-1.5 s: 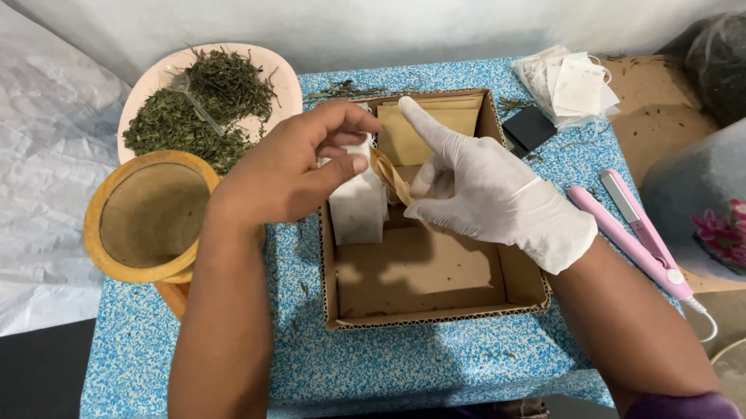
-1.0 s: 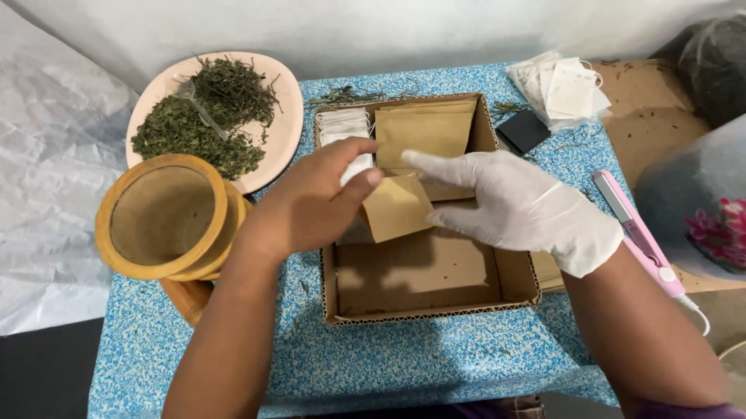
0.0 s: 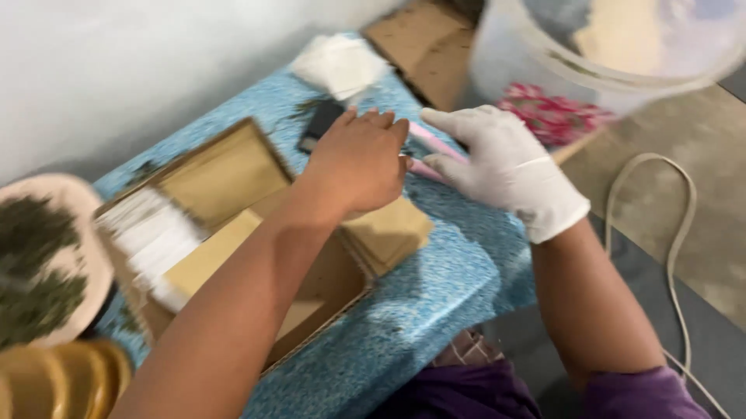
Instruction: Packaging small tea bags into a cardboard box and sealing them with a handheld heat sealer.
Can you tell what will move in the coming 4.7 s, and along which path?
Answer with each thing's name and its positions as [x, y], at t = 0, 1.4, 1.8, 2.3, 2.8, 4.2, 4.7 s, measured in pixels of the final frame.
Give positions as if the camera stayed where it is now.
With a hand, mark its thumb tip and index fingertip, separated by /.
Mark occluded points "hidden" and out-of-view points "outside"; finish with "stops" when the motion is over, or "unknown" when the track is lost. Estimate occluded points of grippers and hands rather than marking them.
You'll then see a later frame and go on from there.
brown kraft paper pouch: [212, 256] [230, 272] [247, 245] [227, 209] [227, 216] [190, 191] [192, 197]
pink handheld heat sealer: [441, 155] [166, 250] [159, 231] [164, 205] [169, 215] [192, 181] [194, 182]
left hand: [408, 158]/[403, 127] [184, 317]/[146, 268] [191, 260]/[213, 259] [190, 231]/[202, 215] [218, 225]/[213, 215] [117, 211]/[133, 206] [120, 215]/[138, 215]
right hand: [420, 165]/[423, 113] [215, 251]/[172, 199] [213, 222]/[176, 166] [220, 206]/[185, 151] [224, 217]/[182, 169] [243, 185]/[211, 130] [242, 186]/[214, 128]

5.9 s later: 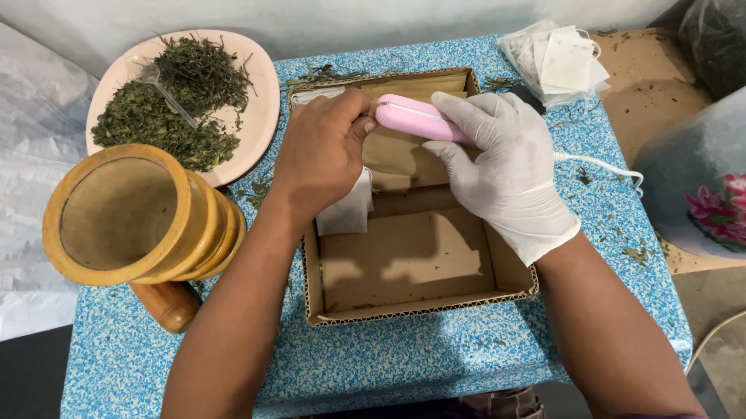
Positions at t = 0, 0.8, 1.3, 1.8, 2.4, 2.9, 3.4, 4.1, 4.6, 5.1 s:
brown kraft paper pouch: [396, 145] [404, 165] [403, 174] [408, 176] [404, 179] [403, 180] [402, 183] [396, 183] [388, 166] [388, 166]
pink handheld heat sealer: [434, 123] [431, 137] [426, 148] [425, 150] [421, 149] [420, 149] [419, 149] [416, 148] [409, 124] [404, 122]
left hand: [370, 120]/[364, 123] [403, 165]/[395, 107] [402, 164]/[395, 141] [405, 166]/[388, 145] [406, 164]/[390, 146] [405, 166]/[391, 144] [402, 167]/[386, 149] [402, 169]/[386, 142] [398, 158]/[382, 107] [394, 179]/[375, 91]
right hand: [429, 141]/[438, 98] [433, 155]/[437, 112] [425, 166]/[425, 126] [421, 157]/[428, 128] [417, 155]/[426, 128] [418, 156]/[427, 128] [415, 159]/[423, 124] [413, 168]/[419, 139] [403, 136]/[413, 125] [402, 136]/[427, 130]

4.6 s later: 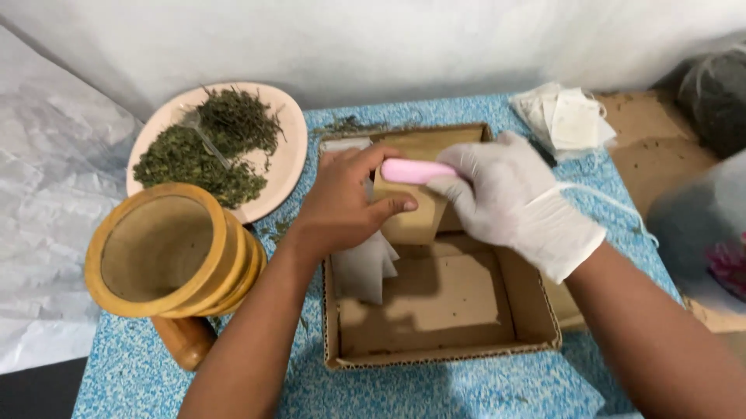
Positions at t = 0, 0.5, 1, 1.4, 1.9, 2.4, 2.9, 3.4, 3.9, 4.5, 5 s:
brown kraft paper pouch: [410, 212] [410, 212] [417, 211] [425, 200] [426, 220] [425, 216] [416, 189] [417, 196] [419, 198] [419, 201] [418, 211]
pink handheld heat sealer: [431, 173] [426, 171] [433, 172] [444, 161] [447, 182] [450, 183] [433, 168] [435, 169] [434, 170] [432, 174] [421, 185]
left hand: [421, 205]/[406, 157] [416, 224]/[401, 144] [413, 248]/[390, 122] [403, 239]/[386, 123] [428, 216]/[407, 172] [436, 207]/[417, 188] [422, 189]/[402, 173] [425, 195]/[403, 161] [424, 189]/[407, 167] [432, 198]/[413, 167] [412, 195]/[402, 192]
right hand: [426, 185]/[435, 175] [424, 185]/[447, 179] [431, 180]/[459, 177] [441, 172]/[468, 172] [444, 185]/[472, 200] [451, 185]/[478, 200] [436, 170]/[465, 184] [437, 171]/[466, 186] [434, 173]/[464, 185] [433, 177]/[464, 187] [419, 185]/[453, 194]

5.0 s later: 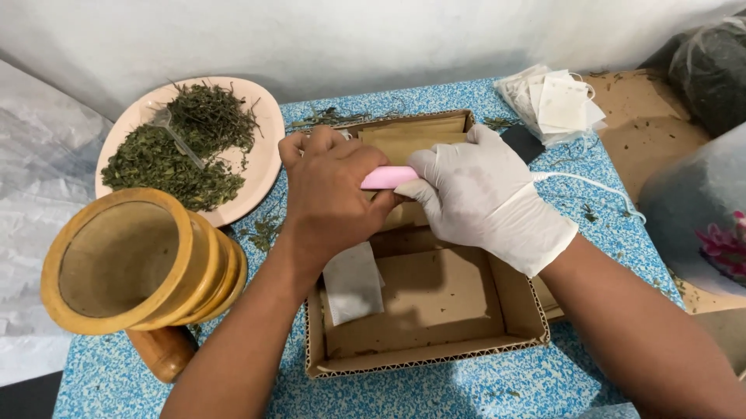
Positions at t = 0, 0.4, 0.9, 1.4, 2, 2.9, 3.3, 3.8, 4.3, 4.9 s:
brown kraft paper pouch: [399, 205] [403, 205] [414, 199] [415, 202] [410, 209] [404, 197] [402, 199] [408, 211] [408, 194] [404, 203]
pink handheld heat sealer: [401, 177] [408, 174] [428, 173] [428, 172] [423, 173] [427, 164] [428, 163] [424, 172] stops
left hand: [392, 188]/[381, 186] [403, 187]/[399, 182] [416, 206]/[405, 141] [407, 198]/[401, 147] [406, 197]/[394, 150] [396, 190]/[374, 121] [397, 188]/[375, 125] [410, 196]/[403, 152] [409, 196]/[395, 167] [405, 199]/[396, 149]
right hand: [399, 177]/[435, 186] [412, 179]/[442, 178] [428, 177]/[459, 181] [428, 178]/[464, 180] [423, 175]/[457, 179] [423, 174]/[434, 149] [425, 176]/[434, 149] [423, 177]/[460, 188] stops

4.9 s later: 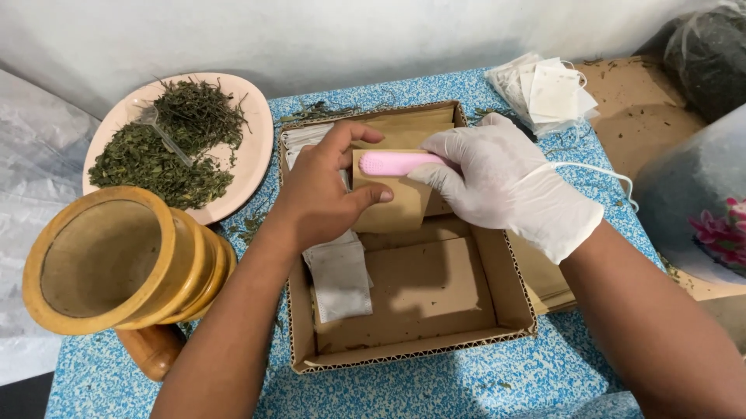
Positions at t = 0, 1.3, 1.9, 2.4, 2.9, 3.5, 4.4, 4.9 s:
left hand: [391, 194]/[381, 143] [397, 192]/[381, 154] [391, 193]/[382, 164] [398, 199]/[382, 143] [392, 192]/[376, 133] [395, 191]/[379, 151] [397, 197]/[379, 138] [397, 198]/[379, 146]
right hand: [410, 169]/[449, 178] [409, 170]/[461, 182] [414, 172]/[463, 185] [414, 170]/[451, 178] [412, 182]/[422, 157] [418, 173]/[428, 166] [416, 185]/[418, 147] [414, 185]/[422, 153]

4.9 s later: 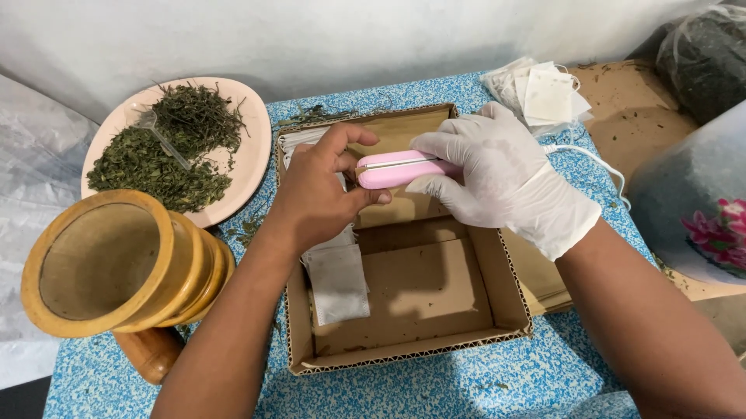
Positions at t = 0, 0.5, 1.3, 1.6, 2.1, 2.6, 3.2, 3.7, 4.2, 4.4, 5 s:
pink handheld heat sealer: [411, 168] [413, 169] [409, 171] [403, 169] [399, 171] [397, 172] [390, 162] stops
left hand: [393, 200]/[375, 149] [392, 196]/[380, 166] [393, 187]/[383, 168] [390, 182]/[376, 171] [390, 185]/[365, 191] [390, 186]/[373, 176] [385, 174]/[371, 171] [386, 174]/[370, 173] [385, 173]/[371, 173] [388, 171]/[376, 161] [386, 168]/[363, 180]
right hand: [410, 187]/[417, 156] [409, 189]/[420, 160] [408, 189]/[419, 170] [402, 172]/[407, 132] [393, 173]/[431, 180] [393, 171]/[432, 182] [388, 169]/[393, 145] [400, 169]/[390, 143] [398, 171]/[393, 140] stops

